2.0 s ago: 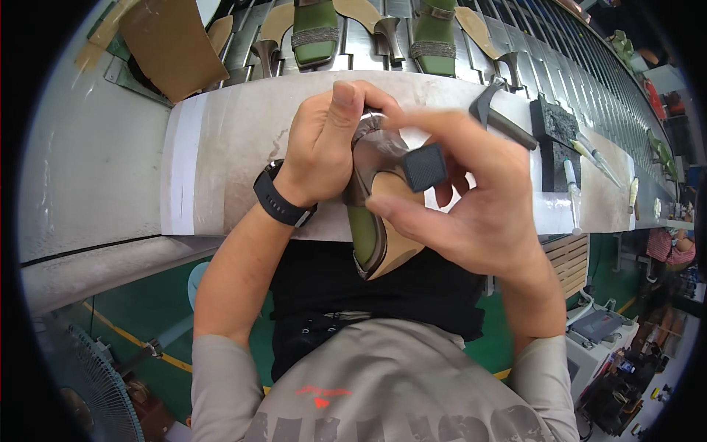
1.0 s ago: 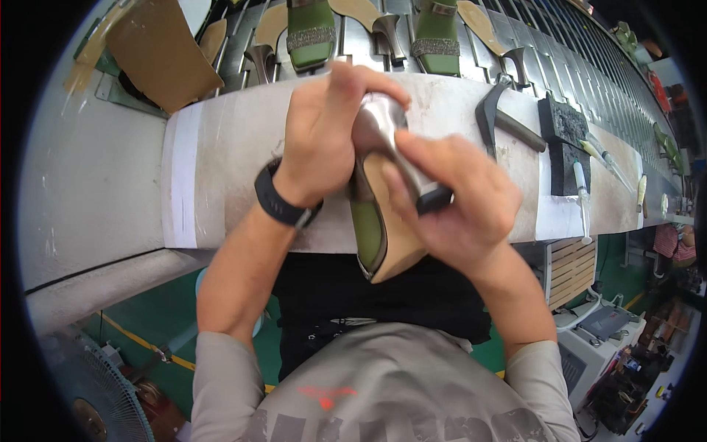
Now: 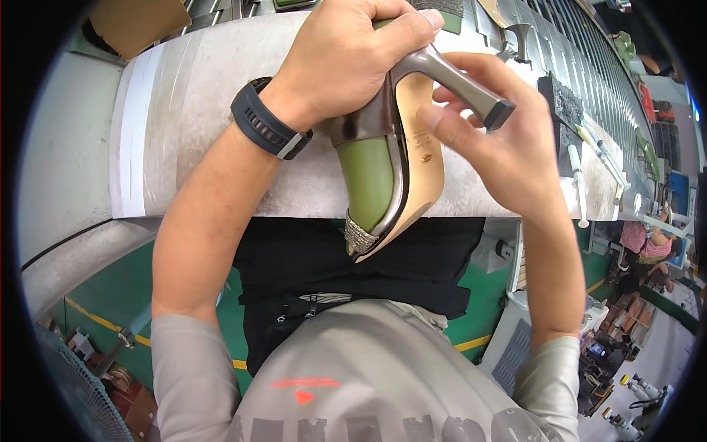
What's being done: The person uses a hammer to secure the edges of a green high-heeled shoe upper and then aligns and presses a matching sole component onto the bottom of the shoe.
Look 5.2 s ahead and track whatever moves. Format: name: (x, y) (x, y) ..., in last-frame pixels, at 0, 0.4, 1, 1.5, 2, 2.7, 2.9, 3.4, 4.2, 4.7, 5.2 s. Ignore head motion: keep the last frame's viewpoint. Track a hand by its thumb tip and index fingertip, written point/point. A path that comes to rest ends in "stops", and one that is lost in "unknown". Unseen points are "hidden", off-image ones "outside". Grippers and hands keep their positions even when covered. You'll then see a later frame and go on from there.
green high-heeled shoe with metallic heel and tan sole: (389, 149) (385, 145) (391, 143) (386, 144) (394, 140) (394, 146) (356, 105) (328, 151) (326, 124) (378, 303) (385, 304)
left hand: (435, 20)/(428, 45) (442, 22)/(431, 48) (452, 21)/(437, 44) (451, 20)/(432, 43) (450, 22)/(429, 43) (444, 40)/(424, 32) (339, 66)/(310, 24) (347, 204)/(314, 118) (339, 184)/(280, 120) (347, 334)/(340, 245) (370, 346)/(370, 265)
right hand: (425, 101)/(437, 76) (390, 87)/(403, 97) (415, 122)/(403, 82) (406, 126)/(399, 86) (421, 175)/(426, 101) (387, 87)/(391, 69) (358, 82)/(386, 45) (345, 189)/(351, 102) (353, 147)/(385, 90) (405, 330)/(348, 260) (386, 352)/(355, 287)

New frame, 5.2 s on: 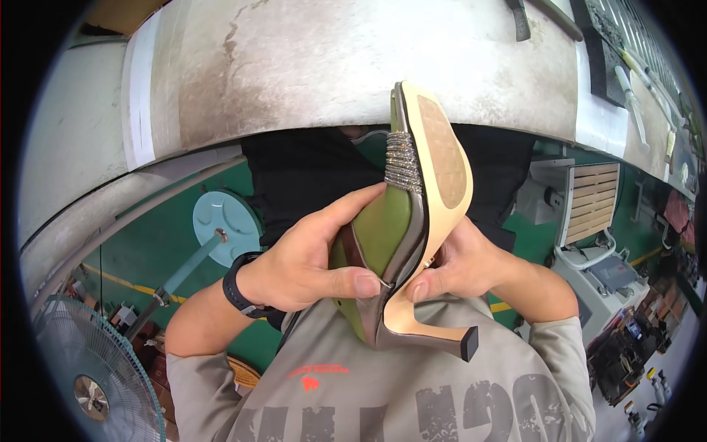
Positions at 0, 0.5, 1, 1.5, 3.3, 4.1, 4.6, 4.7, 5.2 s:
green high-heeled shoe with metallic heel and tan sole: (407, 232) (405, 229) (401, 136) (365, 42) (393, 51) (404, 51) (418, 54) (418, 51) (406, 33)
dark cobbler's hammer: (532, 9) (532, 9) (532, 9) (532, 9) (527, 67) (546, 27) (564, 172) (550, 197) (418, 229)
left hand: (381, 283)/(393, 187) (395, 284)/(396, 188) (384, 187)/(375, 73) (330, 88)/outside (390, 84)/outside (391, 92)/outside (398, 89)/outside (399, 87)/outside (389, 76)/outside
right hand: (404, 294)/(374, 213) (394, 298)/(372, 221) (373, 210)/(366, 140) (400, 77)/outside outside outside (490, 74)/(478, 23) (477, 90)/(472, 32) (368, 150)/(385, 94)

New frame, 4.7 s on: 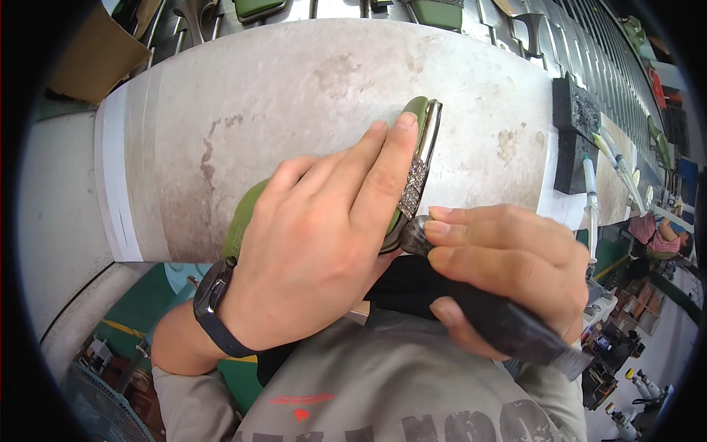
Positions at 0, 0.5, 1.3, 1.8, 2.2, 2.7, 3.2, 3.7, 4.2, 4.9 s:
green high-heeled shoe with metallic heel and tan sole: (395, 221) (387, 210) (353, 209) (330, 211) (323, 206) (364, 201) (365, 193) (439, 270) (462, 343) (266, 190)
dark cobbler's hammer: (495, 309) (388, 344) (383, 346) (421, 302) (516, 179) (535, 237) (501, 93) (614, 391) (641, 377) (440, 293)
left hand: (374, 233)/(412, 111) (367, 232)/(405, 105) (342, 228)/(342, 154) (311, 180)/(332, 142) (305, 169)/(333, 137) (379, 217)/(381, 98) (371, 218)/(386, 99) (488, 279)/(625, 80) (457, 297)/(588, 289) (349, 251)/(297, 236)
right hand: (440, 290)/(447, 248) (352, 312)/(367, 287) (347, 325)/(343, 302) (368, 301)/(364, 274) (503, 165)/(489, 143) (527, 228)/(534, 182) (472, 69)/(461, 66) unknown

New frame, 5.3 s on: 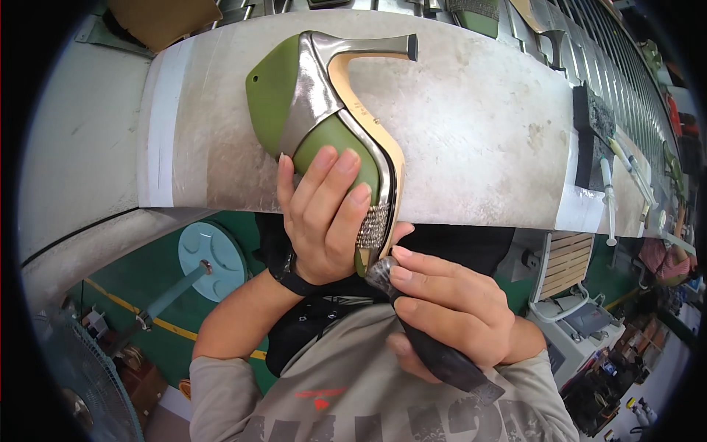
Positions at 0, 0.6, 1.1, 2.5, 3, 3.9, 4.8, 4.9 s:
green high-heeled shoe with metallic heel and tan sole: (337, 135) (328, 132) (330, 135) (330, 124) (332, 138) (358, 160) (256, 82) (398, 84)
dark cobbler's hammer: (433, 343) (492, 272) (498, 128) (455, 92) (455, 89) (534, 193) (491, 101) (515, 137)
left hand: (402, 219)/(364, 184) (371, 223)/(371, 204) (379, 223)/(380, 213) (349, 158)/(320, 40) (340, 155)/(316, 40) (367, 158)/(386, 117) (274, 58)/(335, 8) (122, 19)/outside
right hand: (392, 329)/(398, 299) (441, 257)/(448, 203) (428, 115)/(417, 109) outside/(404, 35) (440, 13)/(418, 39) (628, 191)/(580, 164) (499, 181)/(516, 102) (489, 220)/(550, 150)

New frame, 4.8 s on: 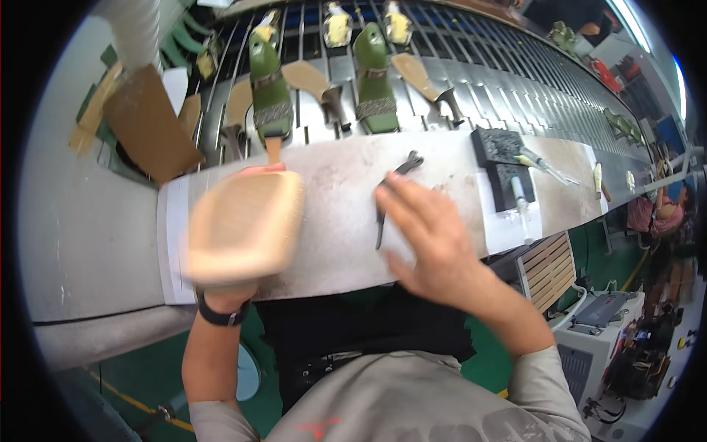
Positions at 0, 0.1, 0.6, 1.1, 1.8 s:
green high-heeled shoe with metallic heel and tan sole: (245, 221) (298, 219) (545, 69) (490, 76) (483, 61)
dark cobbler's hammer: (392, 186) (417, 203) stops
left hand: (252, 214)/(274, 168) (213, 221)/(306, 157) (499, 15)/(536, 59) (412, 28)/(388, 20) (343, 41)/(312, 28)
right hand: (403, 240)/(381, 191) (395, 266)/(378, 218) (547, 144)/(577, 90) (506, 87)/(507, 78) (361, 124)/(350, 108)

